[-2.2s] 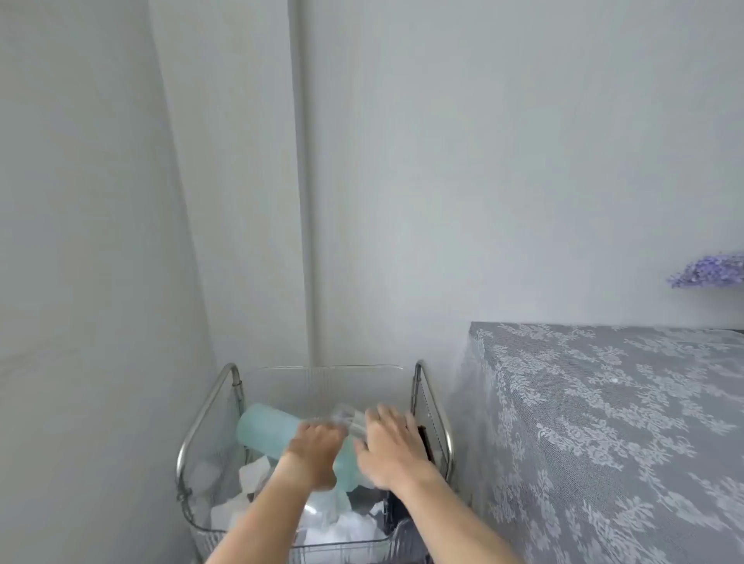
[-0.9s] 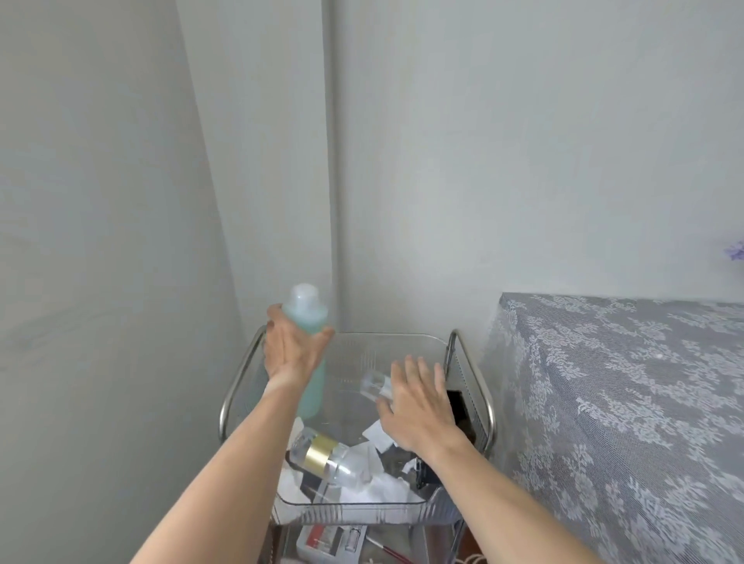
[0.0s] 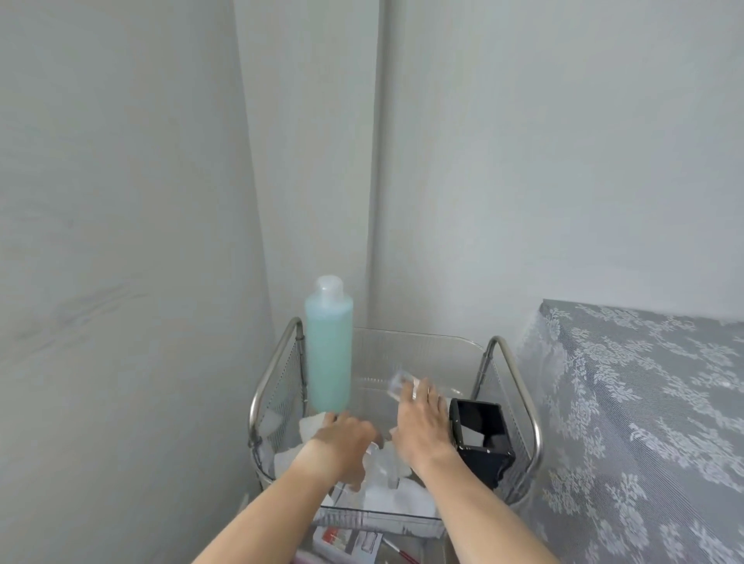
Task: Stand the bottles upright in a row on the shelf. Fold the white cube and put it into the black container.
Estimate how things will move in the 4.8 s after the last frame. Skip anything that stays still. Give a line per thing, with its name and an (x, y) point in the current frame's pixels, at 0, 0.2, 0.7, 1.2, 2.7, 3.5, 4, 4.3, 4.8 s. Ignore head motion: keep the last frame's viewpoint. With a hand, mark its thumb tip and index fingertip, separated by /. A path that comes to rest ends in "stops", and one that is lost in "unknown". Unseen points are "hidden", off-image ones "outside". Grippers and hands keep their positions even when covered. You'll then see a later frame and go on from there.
small clear bottle with gold label: (372, 463) (371, 417) (379, 378) (376, 378) (369, 374) stops
small clear bottle with white cap: (406, 387) (408, 388) (408, 388) (400, 402) (389, 381) (405, 382) stops
left hand: (351, 479)/(375, 439) (368, 434)/(363, 396) (385, 397)/(366, 369) (348, 397)/(369, 347) (338, 390)/(366, 361) (331, 384)/(355, 362) (398, 444)/(391, 424) (409, 456)/(411, 429) (415, 432)/(415, 411)
right hand: (399, 426)/(413, 375) (411, 423)/(421, 380) (421, 403)/(434, 386) (426, 404)/(426, 388) (401, 383)/(392, 353) (409, 375)/(415, 341) (460, 425)/(449, 414) (460, 438)/(452, 414) (427, 371)/(444, 346)

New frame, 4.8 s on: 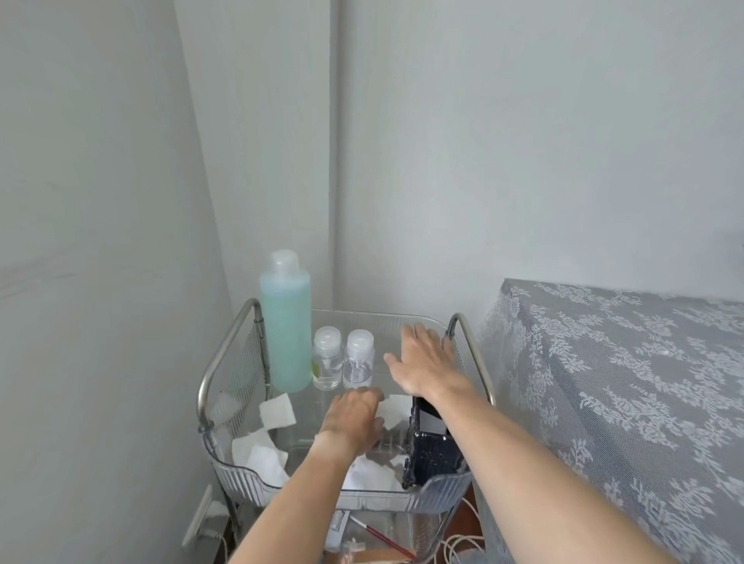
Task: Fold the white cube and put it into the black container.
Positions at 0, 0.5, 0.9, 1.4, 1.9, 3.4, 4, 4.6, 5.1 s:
white square cotton pad: (385, 418) (399, 418) (389, 376) (393, 353) (445, 390) hidden hidden hidden hidden
white square cotton pad: (396, 409) (396, 409) (396, 409) (396, 409) hidden (390, 418) (387, 385) (423, 372) (434, 415)
left hand: (378, 412)/(379, 391) (399, 407)/(396, 396) (381, 369)/(373, 389) (378, 341)/(375, 373) (422, 460)/(427, 389) (377, 442)/(378, 433) (370, 374)/(384, 365) (401, 357)/(409, 354) (421, 388)/(426, 388)
right hand: (389, 351)/(406, 325) (389, 357)/(406, 337) (405, 364)/(395, 351) (414, 347)/(404, 349) (450, 372)/(432, 364) (391, 361)/(409, 341) (408, 373)/(404, 345) (441, 363)/(441, 362) (454, 398)/(446, 387)

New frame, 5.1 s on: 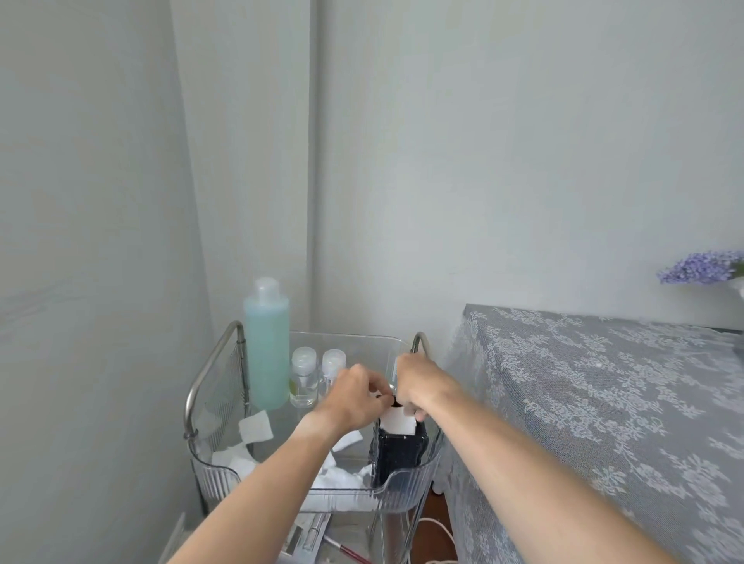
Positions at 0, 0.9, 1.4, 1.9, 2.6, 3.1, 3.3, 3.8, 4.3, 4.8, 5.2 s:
white square cotton pad: (348, 441) (348, 441) (348, 441) (352, 412) (369, 370) (398, 397) (399, 410) (401, 426) hidden hidden hidden
left hand: (386, 396)/(390, 397) (332, 429)/(338, 428) (339, 446)/(343, 422) (340, 415)/(337, 416) (351, 371)/(361, 378) (385, 385)/(377, 381) (385, 393)/(382, 394) (386, 412)/(385, 396) (348, 394)/(350, 392) (294, 477)/(297, 441) (273, 459)/(274, 427)
right hand: (413, 403)/(407, 394) (400, 398)/(389, 382) (357, 387)/(378, 362) (360, 378)/(378, 355) (392, 369)/(390, 378) (419, 378)/(413, 383) (418, 395)/(412, 389) (412, 397)/(403, 394) (388, 381)/(389, 370) (312, 436)/(324, 382) (303, 478)/(336, 411)

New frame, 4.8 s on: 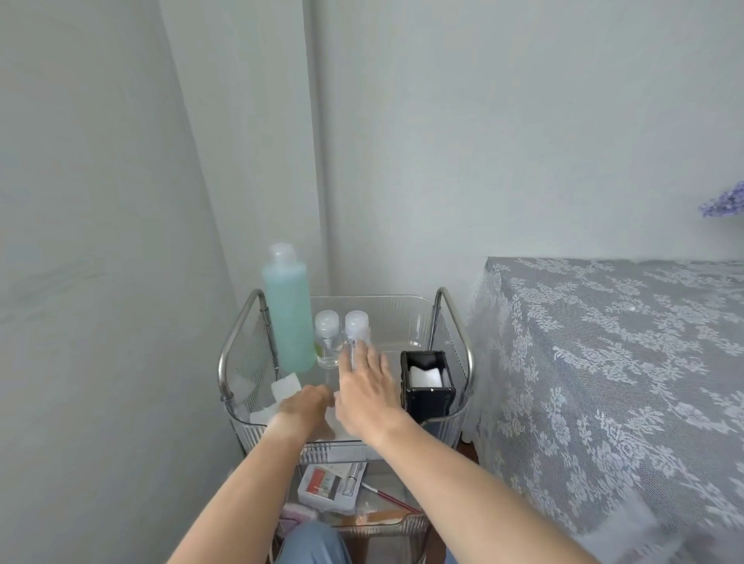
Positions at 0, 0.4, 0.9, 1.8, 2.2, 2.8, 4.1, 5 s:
white square cotton pad: hidden (331, 402) (331, 402) (325, 400) (330, 371) (424, 364) hidden hidden
left hand: (329, 431)/(328, 400) (307, 417)/(305, 388) (307, 405)/(309, 392) (311, 380)/(320, 378) (326, 355)/(331, 352) (405, 354)/(403, 348) (316, 370)/(322, 356) (329, 403)/(324, 389)
right hand: (342, 393)/(349, 342) (337, 432)/(363, 370) (334, 408)/(356, 365) (342, 386)/(341, 367) (349, 367)/(345, 367) (440, 346)/(442, 326) (370, 344)/(375, 321) (350, 407)/(368, 366)

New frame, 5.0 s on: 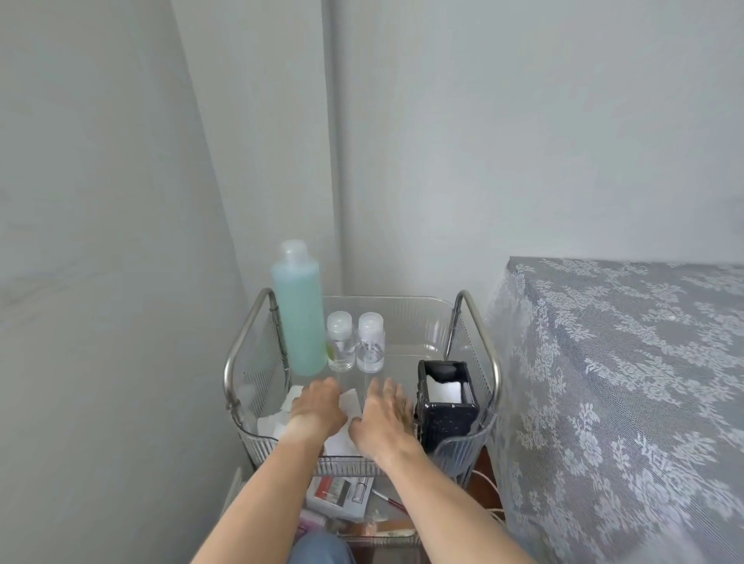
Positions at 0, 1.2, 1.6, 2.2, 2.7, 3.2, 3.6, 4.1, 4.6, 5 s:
white square cotton pad: (350, 405) (432, 366) (448, 387) hidden hidden hidden hidden hidden hidden hidden
white square cotton pad: (293, 397) (293, 397) (293, 397) (293, 397) (293, 397) (293, 397) (333, 409) (337, 419) (343, 417) (349, 405)
left hand: (340, 411)/(335, 394) (421, 338)/(427, 348) (433, 357)/(438, 362) (429, 375)/(429, 359) (397, 352)/(385, 340) (306, 422)/(303, 397) (319, 420)/(324, 407) (320, 423)/(318, 400) (329, 427)/(333, 406) (343, 393)/(339, 403)
right hand: (362, 417)/(382, 373) (453, 379)/(463, 373) (469, 362)/(461, 356) (461, 364)/(450, 355) (446, 357)/(449, 355) (357, 397)/(357, 356) (356, 420)/(373, 366) (358, 415)/(379, 363) (360, 408)/(381, 367) (369, 402)/(367, 377)

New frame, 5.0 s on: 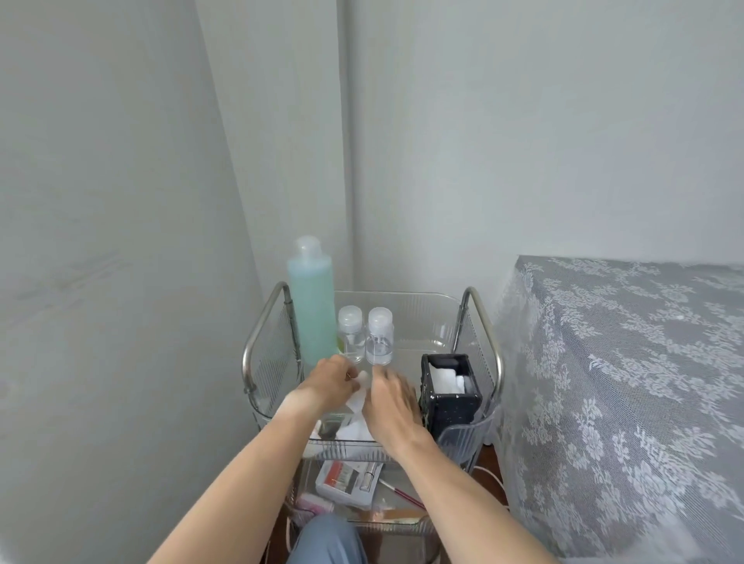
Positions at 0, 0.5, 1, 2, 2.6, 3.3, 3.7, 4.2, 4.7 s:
white square cotton pad: (358, 393) (350, 365) (429, 350) (444, 380) stops
left hand: (352, 382)/(348, 391) (337, 363)/(338, 362) (414, 345)/(412, 353) (429, 345)/(426, 350) (390, 358)/(380, 334) (349, 430)/(343, 407) (315, 411)/(321, 391) (315, 407)/(321, 392) (308, 404)/(316, 388)
right hand: (377, 392)/(376, 368) (361, 356)/(357, 365) (453, 347)/(445, 342) (457, 362)/(454, 349) (447, 365)/(450, 344) (389, 428)/(387, 414) (380, 431)/(376, 421) (372, 434)/(380, 415) (380, 427)/(373, 414)

